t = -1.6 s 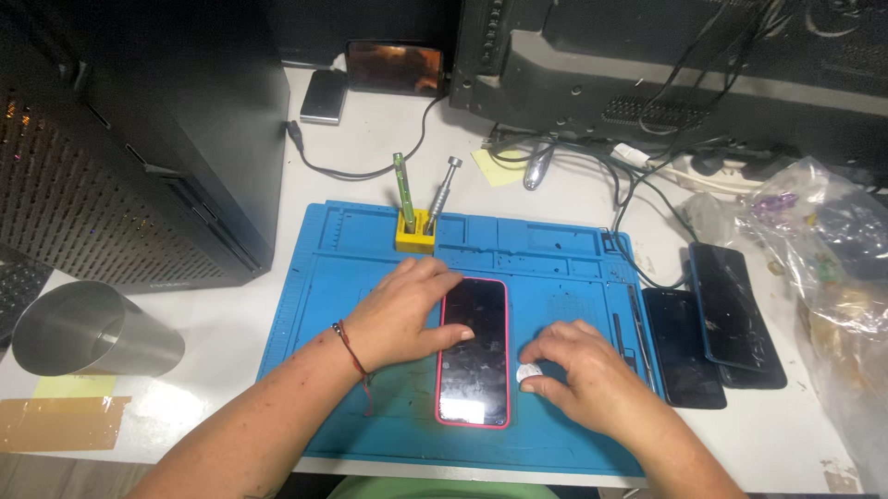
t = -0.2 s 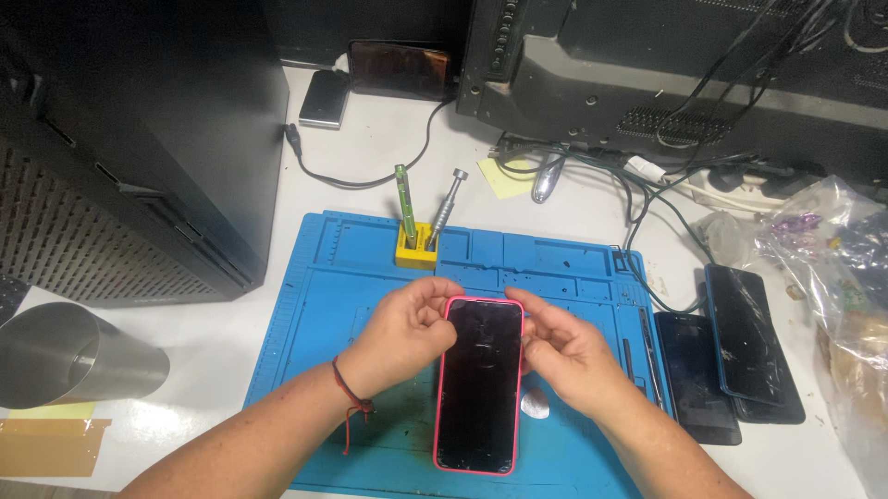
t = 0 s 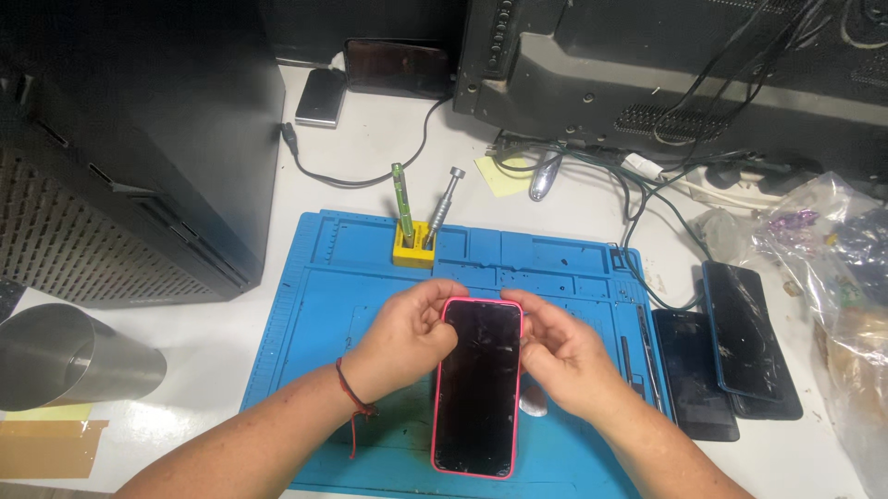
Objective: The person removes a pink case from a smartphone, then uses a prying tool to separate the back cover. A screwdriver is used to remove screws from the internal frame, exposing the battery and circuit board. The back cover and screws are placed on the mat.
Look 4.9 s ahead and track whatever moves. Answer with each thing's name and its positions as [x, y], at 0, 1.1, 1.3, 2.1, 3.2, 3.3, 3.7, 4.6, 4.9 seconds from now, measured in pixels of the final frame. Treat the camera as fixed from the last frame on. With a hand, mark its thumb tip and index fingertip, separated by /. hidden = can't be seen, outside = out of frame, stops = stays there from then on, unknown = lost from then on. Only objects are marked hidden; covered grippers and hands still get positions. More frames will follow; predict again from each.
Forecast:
pink phone case: [477, 387] [486, 416] [482, 416] [476, 441] [465, 422] [461, 421] [460, 426] [321, 336] [305, 341]
black smartphone: [477, 387] [489, 418] [482, 417] [476, 443] [479, 434] [476, 423] [475, 384] [504, 349] [506, 348]
left hand: [447, 329]/[468, 301] [455, 353]/[471, 330] [459, 334]/[458, 333] [468, 389]/[463, 383] [481, 378]/[485, 383] [475, 360]/[470, 371] [468, 343]/[481, 324] [305, 264]/[335, 259] [300, 266]/[325, 264]
right hand: [513, 340]/[502, 297] [516, 355]/[492, 324] [518, 362]/[493, 322] [508, 403]/[475, 364] [494, 387]/[488, 404] [515, 395]/[502, 413] [505, 371]/[491, 373] [526, 328]/[512, 313] [527, 326]/[513, 305]

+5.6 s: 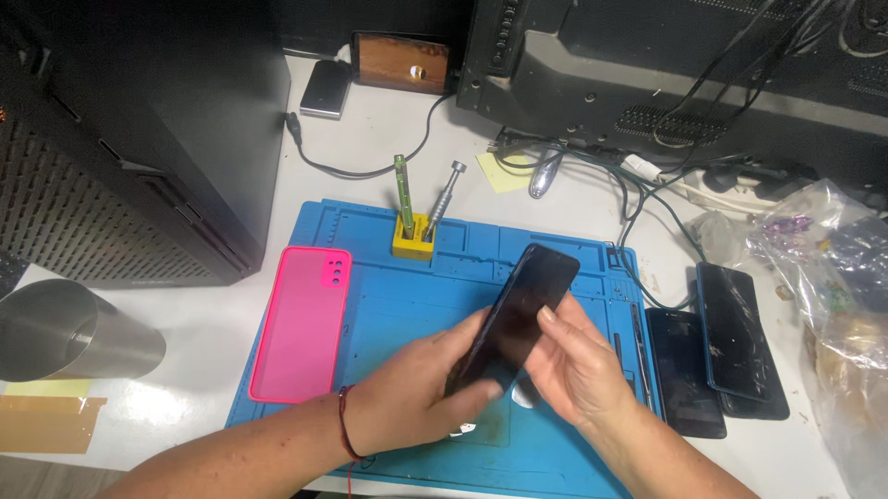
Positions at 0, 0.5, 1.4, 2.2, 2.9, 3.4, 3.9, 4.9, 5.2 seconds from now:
black smartphone: [513, 330] [506, 349] [454, 321] [459, 336] [459, 349] [460, 352] [461, 351] [459, 345] [457, 342]
small metal prying pick: [522, 396] [522, 396] hidden hidden hidden [527, 334] [520, 340] [513, 332] [511, 328]
left hand: [496, 386]/[511, 305] [498, 387]/[515, 304] [458, 352]/[470, 270] [457, 370]/[483, 301] [443, 360]/[473, 347] [444, 363]/[469, 354] [442, 363]/[466, 362] [440, 361]/[471, 349] [441, 358]/[467, 347]
right hand: [543, 312]/[527, 284] [523, 330]/[504, 280] [520, 396]/[506, 381] [539, 410]/[532, 399] [527, 359]/[535, 344] [530, 350]/[538, 347] [525, 354]/[535, 353] [518, 341]/[529, 348] [516, 334]/[527, 342]

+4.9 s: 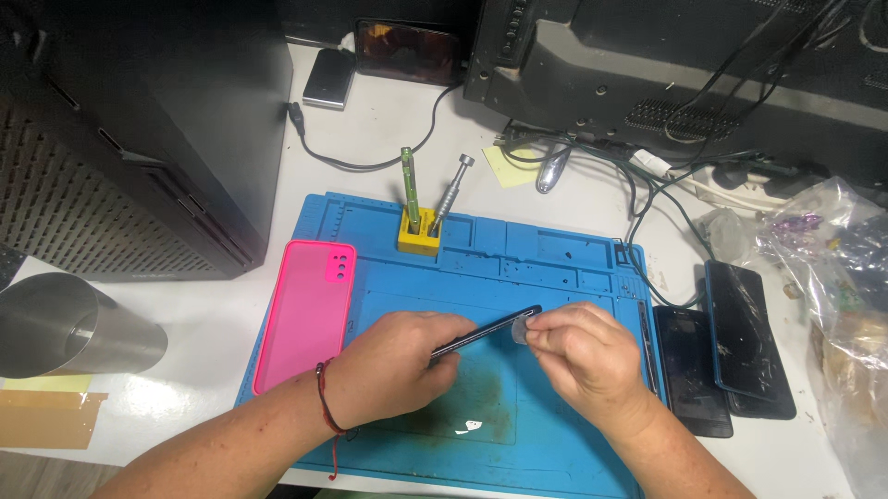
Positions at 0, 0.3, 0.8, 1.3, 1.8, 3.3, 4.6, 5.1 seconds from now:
small metal prying pick: [522, 330] [519, 325] [528, 330] [524, 327] [518, 330] hidden [550, 339] [543, 332]
left hand: [446, 357]/[477, 345] [446, 355]/[472, 343] [470, 360]/[478, 349] [468, 338]/[469, 346] [469, 339]/[468, 351] [470, 344]/[465, 360] [473, 346]/[468, 361] [468, 340]/[456, 360]
right hand: [525, 338]/[536, 345] [523, 331]/[534, 339] [527, 336]/[538, 335] [526, 333]/[538, 338] [522, 331]/[534, 339] [505, 343]/[514, 342] [554, 344]/[569, 347] [550, 331]/[567, 343]

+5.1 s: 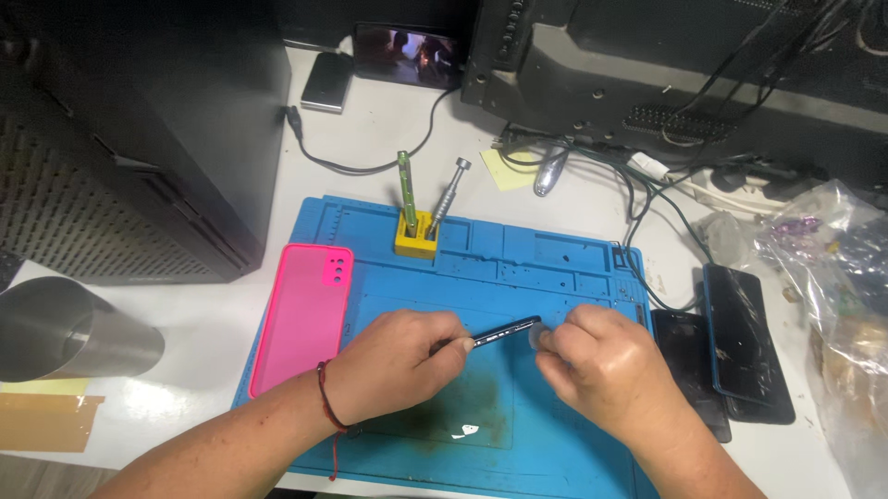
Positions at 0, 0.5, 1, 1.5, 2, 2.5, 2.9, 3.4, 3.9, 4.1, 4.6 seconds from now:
black smartphone: [463, 347] [462, 346] [463, 350] [462, 354] [461, 351] [460, 351] [461, 352] [455, 357] [446, 360] [444, 359] [438, 355]
small metal prying pick: [538, 337] [526, 331] [526, 336] [526, 336] [526, 336] [496, 351] [481, 353] [477, 356] hidden hidden hidden
left hand: [463, 344]/[452, 364] [464, 343]/[451, 363] [464, 348]/[456, 364] [465, 356]/[459, 364] [464, 348]/[452, 360] [462, 346]/[458, 361] [460, 345]/[452, 360] [446, 386]/[467, 356] [440, 373]/[466, 364] [438, 389]/[454, 361] [417, 387]/[437, 358]
right hand: [546, 335]/[563, 348] [530, 340]/[532, 328] [528, 337]/[536, 332] [524, 345]/[539, 344] [535, 341]/[532, 337] [493, 354]/[499, 345] [476, 352]/[485, 346] [473, 357]/[481, 347] [443, 369]/[438, 356] [436, 358]/[431, 353] [421, 357]/[432, 358]

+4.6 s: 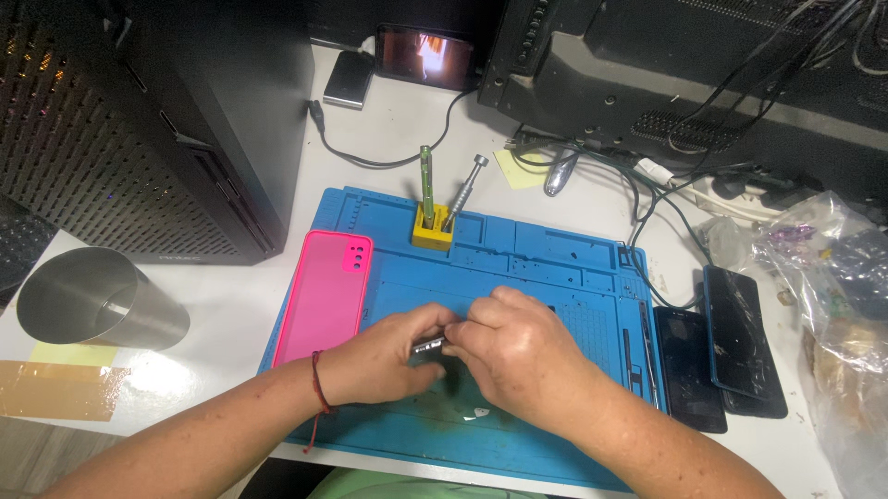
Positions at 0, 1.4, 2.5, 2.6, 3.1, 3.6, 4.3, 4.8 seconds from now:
black smartphone: [457, 340] [474, 331] stops
left hand: [436, 369]/[456, 342] [420, 357]/[432, 354] [407, 327]/[435, 337] stops
right hand: [445, 338]/[455, 339] [425, 335]/[435, 346] [519, 317]/[520, 316] [554, 312]/[548, 307] [569, 321]/[562, 316] [571, 317]/[566, 311] [547, 313]/[535, 299] [545, 310]/[536, 299]

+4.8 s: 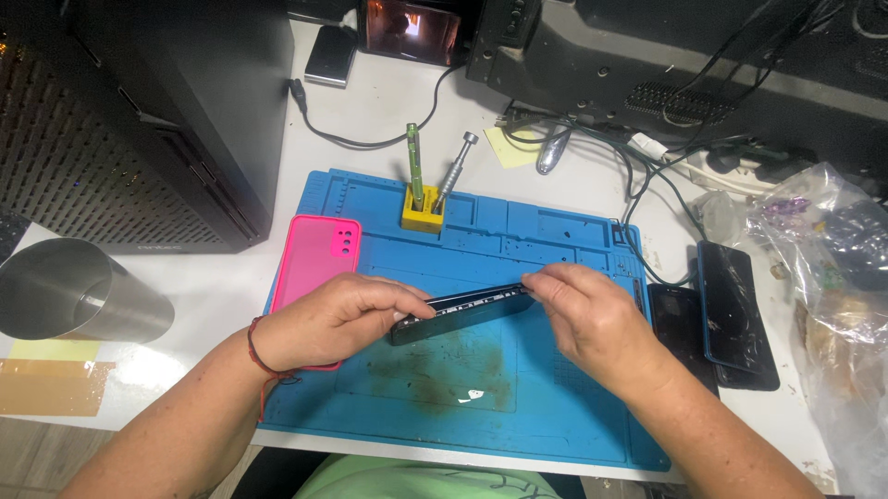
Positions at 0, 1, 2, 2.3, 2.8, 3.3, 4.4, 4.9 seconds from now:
black smartphone: [466, 313] [487, 302] [490, 303] [487, 306] [483, 322] [481, 330] [474, 336] [489, 344]
black phone back cover: [466, 295] [487, 293] [490, 292] [488, 295] [484, 304] [473, 296] [461, 312] [398, 318]
left hand: [397, 308]/[427, 318] [492, 323]/[497, 295] [483, 310]/[498, 295] [482, 312]/[495, 299] [477, 325]/[495, 328] [475, 335]/[470, 310] [456, 323]/[459, 324] [395, 300]/[397, 286]
right hand: [538, 290]/[529, 280] [533, 273]/[524, 276] [551, 297]/[547, 289] [553, 293]/[545, 288] [552, 312]/[537, 306] [556, 285]/[548, 262] [521, 312]/[531, 271] [535, 321]/[537, 301]

